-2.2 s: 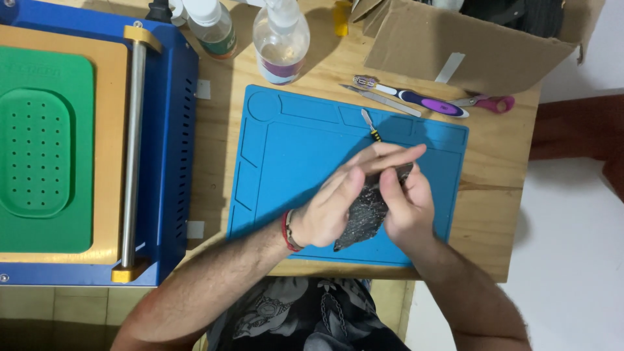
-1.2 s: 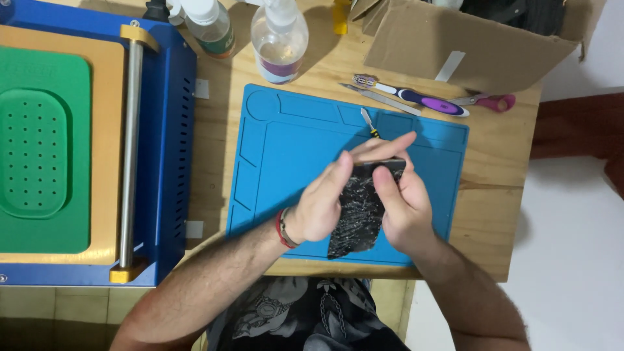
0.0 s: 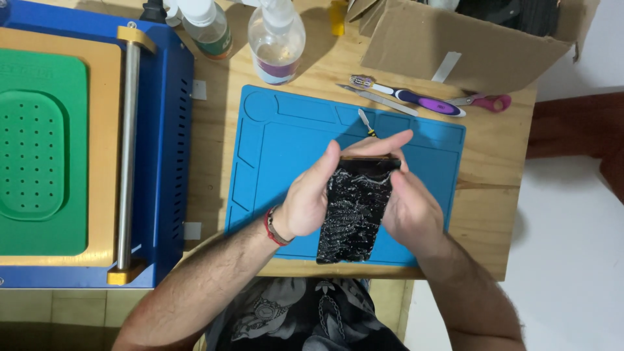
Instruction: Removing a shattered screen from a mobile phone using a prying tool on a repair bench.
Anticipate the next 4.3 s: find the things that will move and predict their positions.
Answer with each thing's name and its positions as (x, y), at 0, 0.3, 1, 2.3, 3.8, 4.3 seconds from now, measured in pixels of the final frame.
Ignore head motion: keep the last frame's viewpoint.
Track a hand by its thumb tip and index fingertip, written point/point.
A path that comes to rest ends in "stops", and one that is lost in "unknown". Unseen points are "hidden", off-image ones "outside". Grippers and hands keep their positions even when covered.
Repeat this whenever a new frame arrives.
shattered black phone screen: (355, 209) (360, 198) (353, 200) (353, 197) (367, 190) (367, 179)
left hand: (343, 142)/(399, 138) (349, 163)/(401, 134) (382, 158)/(390, 150) (377, 154)/(381, 147) (372, 148)/(389, 140) (364, 144)/(366, 135)
right hand: (396, 174)/(378, 153) (384, 183)/(377, 165) (388, 174)/(374, 202) (393, 159)/(375, 175) (397, 150)/(386, 154) (370, 158)/(363, 156)

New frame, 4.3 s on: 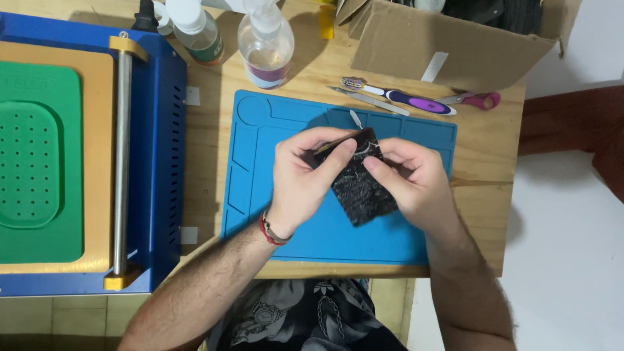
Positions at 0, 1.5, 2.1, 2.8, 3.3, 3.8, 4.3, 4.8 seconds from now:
shattered black phone screen: (359, 179) (355, 192) (352, 185) (353, 191) (352, 190) (355, 192) (358, 194) (352, 191)
left hand: (355, 145)/(357, 136) (343, 148)/(383, 136) (328, 136)/(373, 118) (339, 145)/(381, 125) (336, 136)/(379, 122) (345, 148)/(376, 126) (358, 153)/(387, 130) (345, 142)/(383, 131)
right hand: (362, 159)/(355, 157) (389, 154)/(395, 156) (380, 145)/(385, 140) (430, 132)/(426, 138) (371, 151)/(364, 151) (369, 150)/(366, 152) (371, 158)/(377, 159) (407, 157)/(407, 156)

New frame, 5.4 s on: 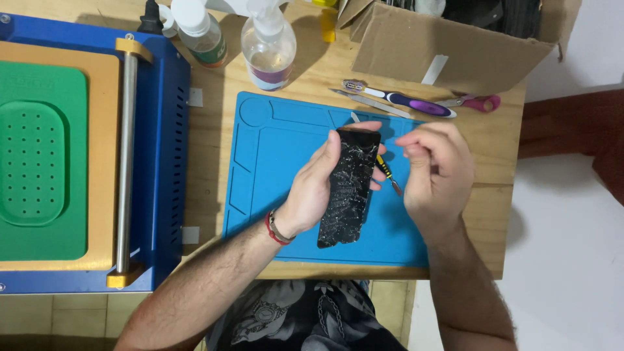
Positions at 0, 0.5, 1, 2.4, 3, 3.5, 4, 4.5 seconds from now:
shattered black phone screen: (350, 187) (347, 186) (345, 190) (345, 191) (361, 205) (366, 211) (361, 203) (344, 196)
left hand: (335, 131)/(378, 127) (321, 124)/(378, 119) (312, 129)/(382, 123) (321, 129)/(384, 112) (355, 166)/(401, 150) (367, 195)/(400, 153) (338, 160)/(388, 141) (309, 136)/(375, 115)
right hand: (413, 136)/(400, 140) (388, 142)/(400, 139) (389, 152)/(383, 150) (397, 144)/(394, 138) (377, 166)/(375, 173) (377, 178)/(384, 178) (453, 147)/(448, 149) (394, 146)/(398, 173)

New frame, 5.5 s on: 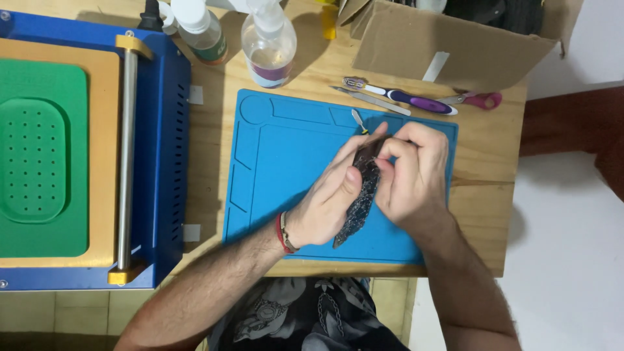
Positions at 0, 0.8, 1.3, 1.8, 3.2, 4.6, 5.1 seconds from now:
shattered black phone screen: (363, 192) (355, 188) (361, 191) (352, 190) (327, 181) hidden hidden
left hand: (353, 175)/(388, 138) (335, 145)/(378, 129) (355, 173)/(383, 135) (321, 136)/(377, 112) (285, 115)/(364, 87) unknown
right hand: (385, 157)/(386, 155) (385, 141)/(393, 141) (388, 151)/(379, 164) (417, 126)/(438, 136) (368, 172)/(369, 193) (360, 174)/(366, 175) (365, 171)/(363, 177)

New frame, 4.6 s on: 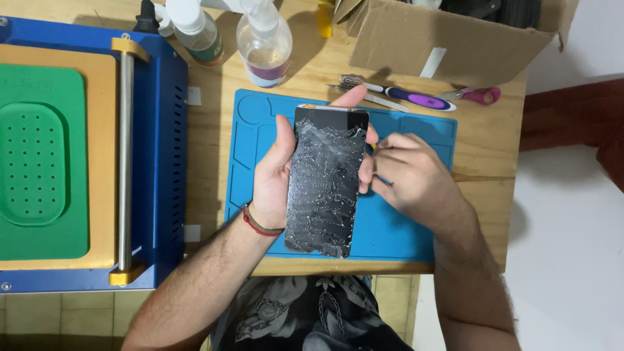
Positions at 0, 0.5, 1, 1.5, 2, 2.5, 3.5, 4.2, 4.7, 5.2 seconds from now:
shattered black phone screen: hidden hidden (326, 181) (346, 188) (357, 189) (358, 182) (359, 178) (340, 192) (344, 202) (351, 181)
right hand: (360, 173)/(365, 174) (364, 170)/(363, 176) (359, 180)/(369, 187) (417, 135)/(415, 139) (401, 139)/(391, 154) (396, 146)/(390, 151) (383, 153)/(386, 149) (419, 124)/(424, 122) (375, 205)/(380, 185) (404, 148)/(368, 130)

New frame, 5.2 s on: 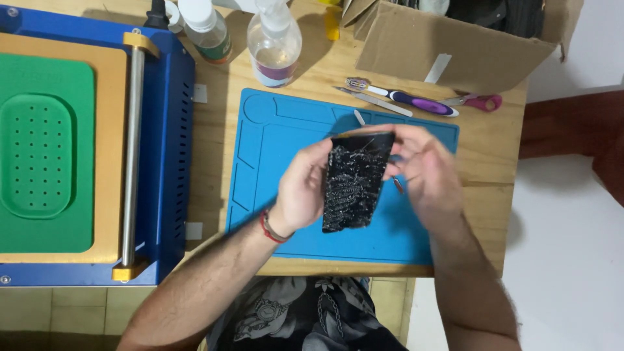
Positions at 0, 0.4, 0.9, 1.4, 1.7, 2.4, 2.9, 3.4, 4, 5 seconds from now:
shattered black phone screen: (356, 181) (355, 195) (352, 198) (352, 200) (350, 201) (351, 196) (351, 146) (399, 176) (358, 200) (361, 197)
left hand: (337, 131)/(370, 115) (373, 152)/(379, 148) (358, 163)/(364, 161) (367, 161)/(373, 160) (365, 160)/(370, 159) (360, 154)/(364, 151) (300, 114)/(303, 102) (367, 161)/(379, 151) (351, 175)/(388, 136) (331, 143)/(399, 147)
right hand: (409, 150)/(373, 132) (372, 158)/(349, 137) (380, 161)/(342, 144) (380, 162)/(345, 144) (383, 163)/(343, 143) (371, 171)/(345, 139) (394, 160)/(393, 144) (423, 132)/(429, 126) (390, 161)/(382, 156) (392, 181)/(371, 164)

